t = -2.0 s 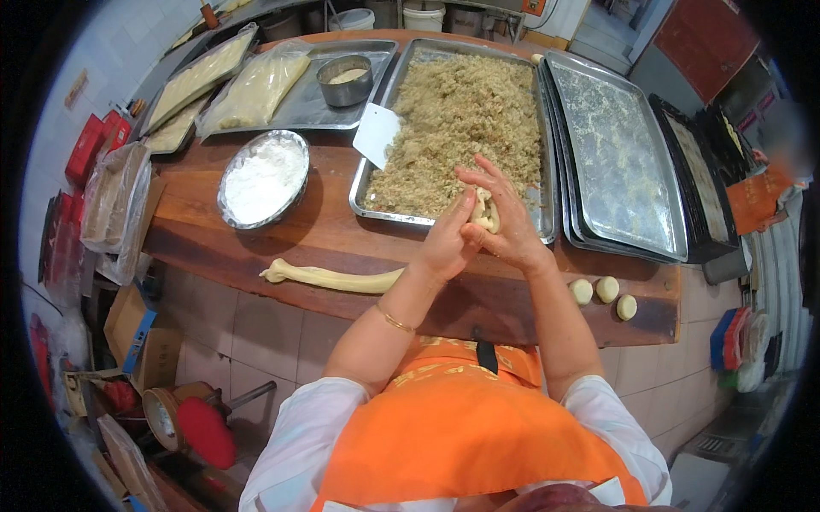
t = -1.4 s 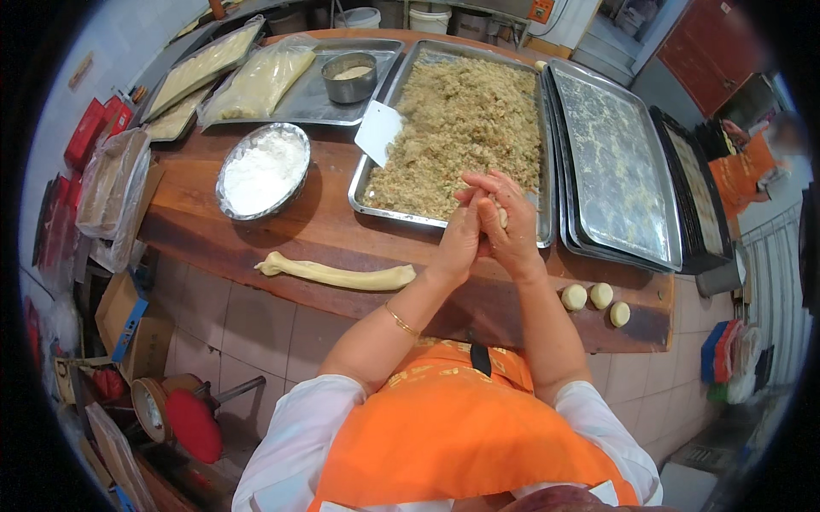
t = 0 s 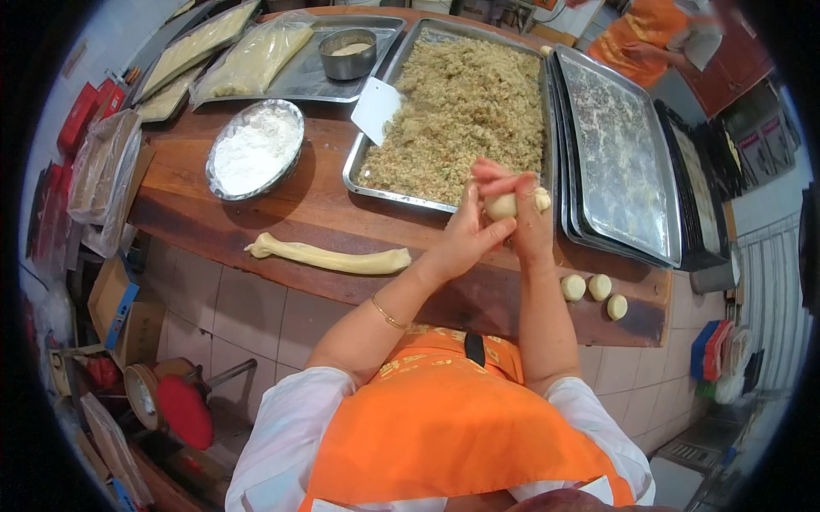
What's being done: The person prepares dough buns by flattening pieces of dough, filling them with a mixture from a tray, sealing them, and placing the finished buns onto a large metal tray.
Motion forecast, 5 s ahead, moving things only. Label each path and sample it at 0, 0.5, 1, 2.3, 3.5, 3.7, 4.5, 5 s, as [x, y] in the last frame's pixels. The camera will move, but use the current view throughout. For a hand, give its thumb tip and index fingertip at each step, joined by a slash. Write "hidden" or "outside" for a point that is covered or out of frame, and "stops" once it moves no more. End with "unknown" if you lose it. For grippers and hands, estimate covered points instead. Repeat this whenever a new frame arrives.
round filled dough bun: [507, 205] [505, 205] [500, 213] [476, 194] [484, 243] [494, 264] [476, 276] [466, 281]
small dough scrap: hidden hidden hidden [515, 194] [511, 234] [510, 246] [507, 284] [507, 284]
left hand: [501, 194]/[513, 190] [496, 195]/[508, 195] [488, 195]/[501, 195] [462, 181]/[481, 181] [494, 250]/[501, 228] [495, 283]/[500, 258] [511, 275]/[521, 242] [507, 270]/[525, 243]
right hand: [528, 175]/[475, 177] [537, 175]/[479, 181] [537, 174]/[473, 181] [501, 195]/[504, 192] [502, 239]/[503, 231] [502, 266]/[503, 258] [541, 279]/[542, 268] [544, 276]/[543, 267]

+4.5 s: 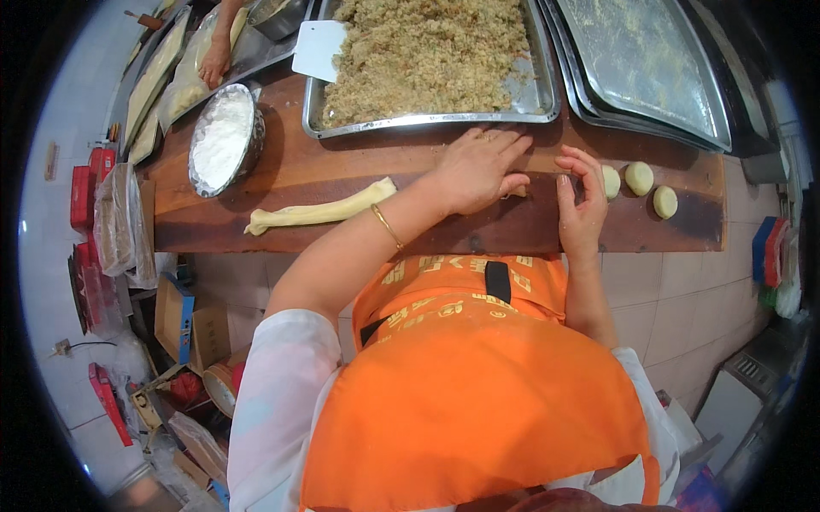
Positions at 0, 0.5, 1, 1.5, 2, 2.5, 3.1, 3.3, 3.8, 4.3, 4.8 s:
round filled dough bun: [479, 189] [475, 196] [476, 194] [478, 192] [467, 167] [465, 184] [631, 79] [650, 73] [608, 184] [644, 84] [610, 69]
round filled dough bun: [609, 182] [609, 182] [609, 182] [609, 182] [609, 182] [609, 182] [609, 182] [609, 182] [600, 187] [620, 82] [598, 76]
left hand: [525, 179]/[529, 137] [520, 174]/[535, 138] [523, 185]/[534, 140] [504, 176]/[509, 129] [472, 166]/[480, 149] [476, 177]/[485, 166] [436, 170]/[450, 160] [416, 176]/[427, 168] [429, 183]/[441, 175] [427, 182]/[438, 174] unknown
right hand: [563, 179]/[560, 165] [565, 174]/[561, 162] [558, 188]/[551, 181] [555, 190]/[549, 184] [480, 200]/[483, 138] [472, 212]/[466, 153] [619, 96]/[630, 62] [640, 84]/[649, 58] [604, 203]/[605, 164] [617, 98]/[623, 67] [606, 85]/[597, 56]

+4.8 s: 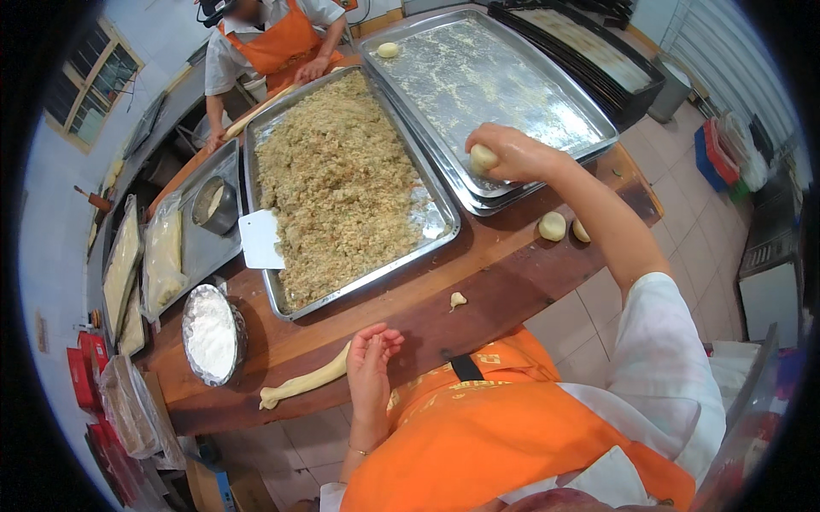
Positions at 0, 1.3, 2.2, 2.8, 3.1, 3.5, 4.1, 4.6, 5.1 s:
round filled dough bun: [484, 156] [522, 153] stops
round filled dough bun: [552, 227] [552, 227] [567, 188] [544, 139] [556, 131] [549, 132] [556, 140] stops
round filled dough bun: [580, 230] [580, 230] [583, 182] [551, 130] [569, 127] [558, 129] [581, 118] [576, 132] [574, 136]
long dough rope: [313, 379] [313, 379] [313, 379] [313, 379] [313, 379] [313, 379] [313, 379] [313, 379] [327, 389]
right hand: [489, 170]/[471, 149] [594, 195]/[595, 185] [569, 200]/[574, 167] [547, 144]/[545, 120] [561, 136]/[561, 118] [553, 146]/[544, 122] [577, 131]/[574, 109] [575, 140]/[561, 119] [445, 268]/[439, 262]

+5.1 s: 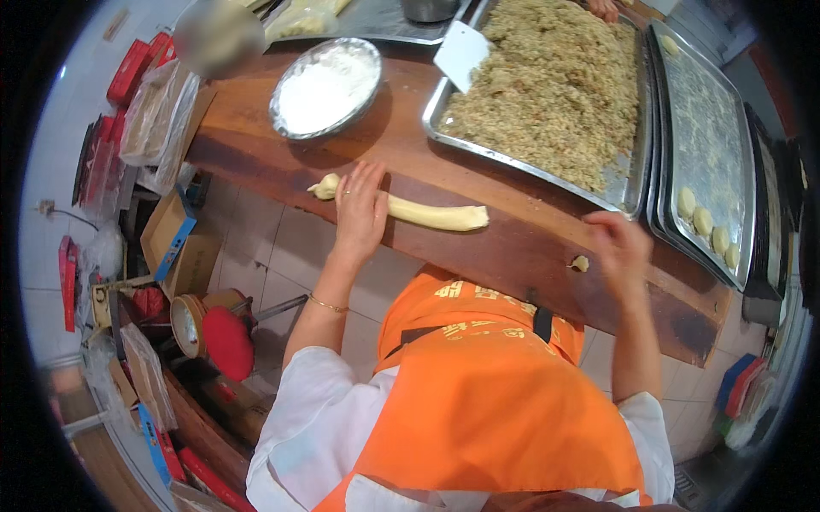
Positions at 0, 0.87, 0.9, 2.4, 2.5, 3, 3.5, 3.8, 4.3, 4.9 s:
long dough rope: [401, 209] [393, 185] [394, 186] [384, 184] stops
dough piece for a bun: hidden hidden hidden [499, 207] [504, 215] [495, 227] hidden hidden hidden [502, 221]
left hand: [386, 180]/[383, 154] [452, 192]/[453, 189] [454, 191]/[454, 187] [496, 182]/[513, 165] [521, 188]/[536, 169] [545, 228]/[566, 193] [540, 232]/[562, 195] [543, 231]/[561, 194] [551, 232]/[564, 194] [504, 215]/[514, 190]
right hand: [596, 208]/[596, 200] [464, 206]/[473, 205] [466, 205]/[473, 204] [535, 193]/[534, 170] [554, 186]/[554, 163] [585, 183]/[585, 165] [562, 150]/[570, 126] [536, 136]/[538, 105] [571, 82]/[564, 84] [572, 91]/[570, 110]

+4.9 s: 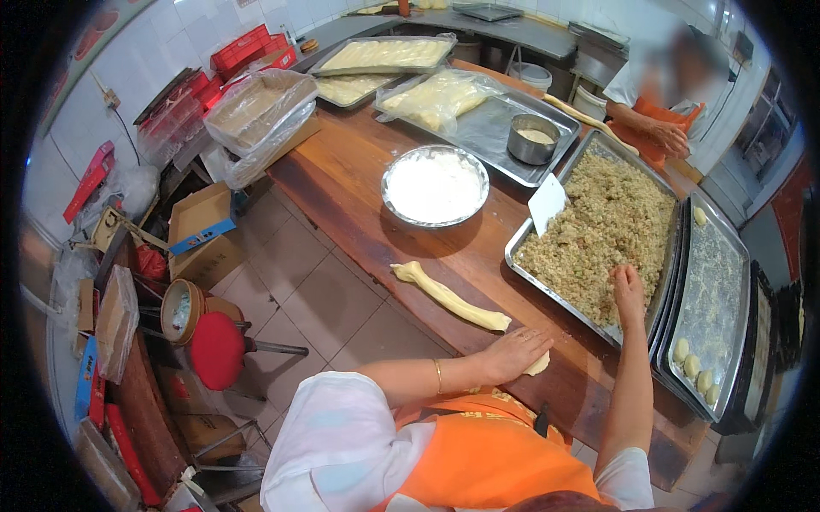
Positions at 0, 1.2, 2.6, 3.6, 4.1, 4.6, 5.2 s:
dough piece for a bun: [536, 362] [603, 287] [623, 290] [616, 298] [623, 306] [623, 315] [624, 328]
handful of crumbly filling: [619, 274] [594, 283] [604, 289] [601, 297] hidden hidden hidden
left hand: [535, 357]/[550, 338] [591, 260]/[601, 265] [601, 252]/[617, 263] [590, 266]/[609, 277] [592, 282]/[608, 283] [588, 288]/[599, 291] [593, 298]/[606, 291]
right hand: [621, 265]/[615, 280] [602, 284]/[611, 259] [618, 278]/[620, 256] [584, 307]/[609, 270] [609, 292]/[619, 268] [606, 299]/[609, 275] [608, 309]/[616, 272]

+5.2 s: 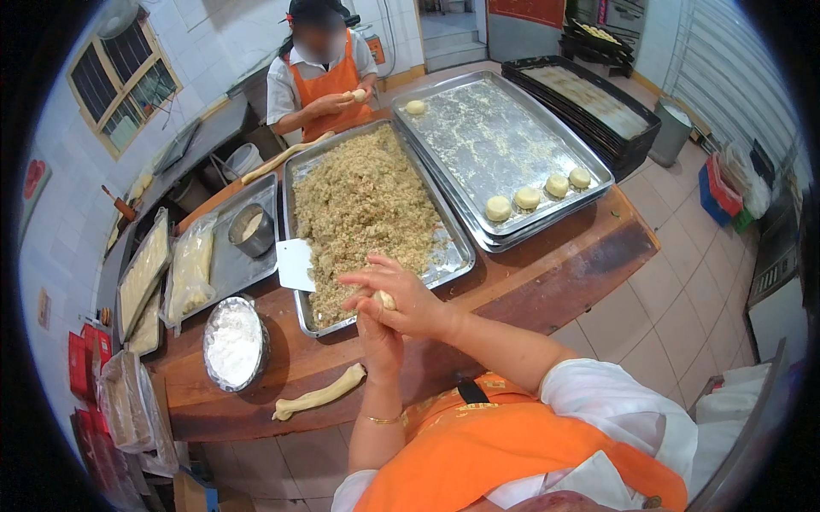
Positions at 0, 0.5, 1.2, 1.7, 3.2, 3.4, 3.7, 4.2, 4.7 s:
dough piece for a bun: [383, 302] [394, 299] [404, 311] [398, 312] [388, 316] [384, 317] [396, 329] [409, 359] hidden
small dough scrap: hidden hidden hidden hidden [406, 296] [404, 300] [414, 310] [429, 325] [432, 344]
left hand: [361, 299]/[374, 275] [363, 304]/[378, 279] [393, 306]/[407, 286] [386, 313]/[396, 280] [366, 309]/[386, 295] [363, 313]/[390, 304] [380, 312]/[395, 301] [418, 363]/[406, 340] [423, 320]/[406, 303]
right hand: [363, 303]/[345, 269] [370, 305]/[356, 306] [392, 287]/[365, 301] [402, 276]/[370, 300] [400, 305]/[400, 296] [400, 312]/[399, 303] [402, 327]/[396, 319] [421, 342]/[419, 334] [451, 311]/[443, 307]

